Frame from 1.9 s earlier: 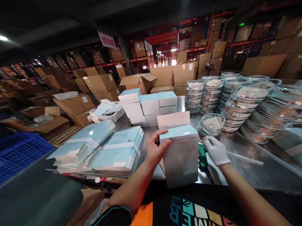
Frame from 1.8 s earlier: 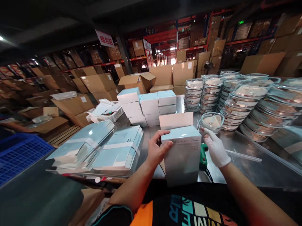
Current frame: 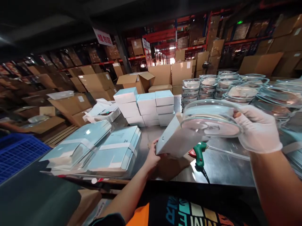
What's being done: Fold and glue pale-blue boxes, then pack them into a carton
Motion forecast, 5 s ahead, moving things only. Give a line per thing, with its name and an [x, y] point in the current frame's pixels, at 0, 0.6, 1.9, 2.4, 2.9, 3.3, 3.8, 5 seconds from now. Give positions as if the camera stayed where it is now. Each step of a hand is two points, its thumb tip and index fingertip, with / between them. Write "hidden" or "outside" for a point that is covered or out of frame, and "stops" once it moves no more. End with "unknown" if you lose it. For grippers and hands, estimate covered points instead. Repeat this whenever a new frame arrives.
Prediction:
green hot glue gun: [199, 153] [199, 153] [201, 152] [198, 150] [196, 149] [196, 146] stops
pale-blue box: [178, 138] [182, 151] [174, 152] [175, 151] [170, 150] [173, 153] [171, 154] [147, 85]
round lidded glass container: [210, 119] [180, 142] hidden hidden hidden hidden hidden hidden
left hand: [169, 155]/[161, 141] [175, 158]/[174, 147] [169, 149]/[163, 140] [170, 152]/[163, 141] [161, 145]/[157, 137] [164, 150]/[162, 142] [168, 159]/[169, 153] [139, 88]/[142, 92]
right hand: [227, 113]/[223, 114] [193, 147]/[188, 142] [195, 153]/[195, 153] unknown

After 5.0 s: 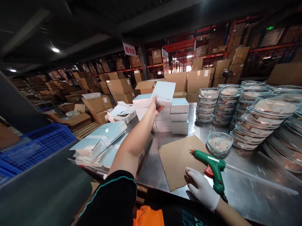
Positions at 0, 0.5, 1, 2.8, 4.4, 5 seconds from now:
pale-blue box: [163, 94] [160, 99] stops
pale-blue box: hidden hidden [133, 148] [138, 140] [178, 161] [181, 165]
right hand: [189, 184]/[184, 173] [190, 184]/[184, 176] [188, 181]/[184, 176] [187, 179]/[183, 172] [207, 169]/[211, 163] unknown

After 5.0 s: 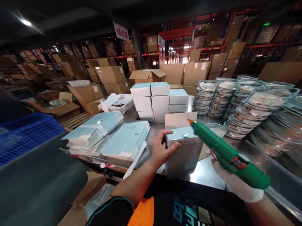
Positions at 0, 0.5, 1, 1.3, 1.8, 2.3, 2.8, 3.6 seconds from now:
green hot glue gun: hidden hidden [207, 153] [210, 169] [210, 169] [210, 169] [210, 169] hidden
pale-blue box: [183, 151] [185, 149] [184, 153] [190, 156] [188, 155] [184, 154] [174, 122] [195, 155]
round lidded glass container: [215, 131] [215, 131] [215, 131] [215, 131] [215, 131] [215, 131] [215, 133] [194, 146]
left hand: [179, 142]/[172, 133] [184, 146]/[176, 136] [174, 136]/[168, 130] [183, 146]/[178, 137] [184, 154]/[185, 148] [184, 160]/[191, 144] [166, 142]/[156, 127] [181, 169]/[174, 146]

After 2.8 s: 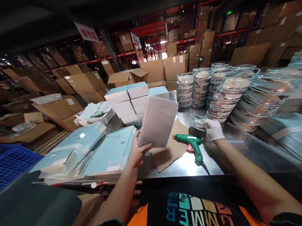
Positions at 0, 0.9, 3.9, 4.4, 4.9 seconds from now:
pale-blue box: [158, 121] [184, 147] [169, 146] [167, 147] [171, 149]
round lidded glass container: [199, 122] [181, 140] hidden hidden hidden
left hand: [152, 144]/[141, 131] [173, 166]/[163, 144] [166, 145]/[161, 138] [156, 141]/[155, 136] [162, 145]/[162, 140]

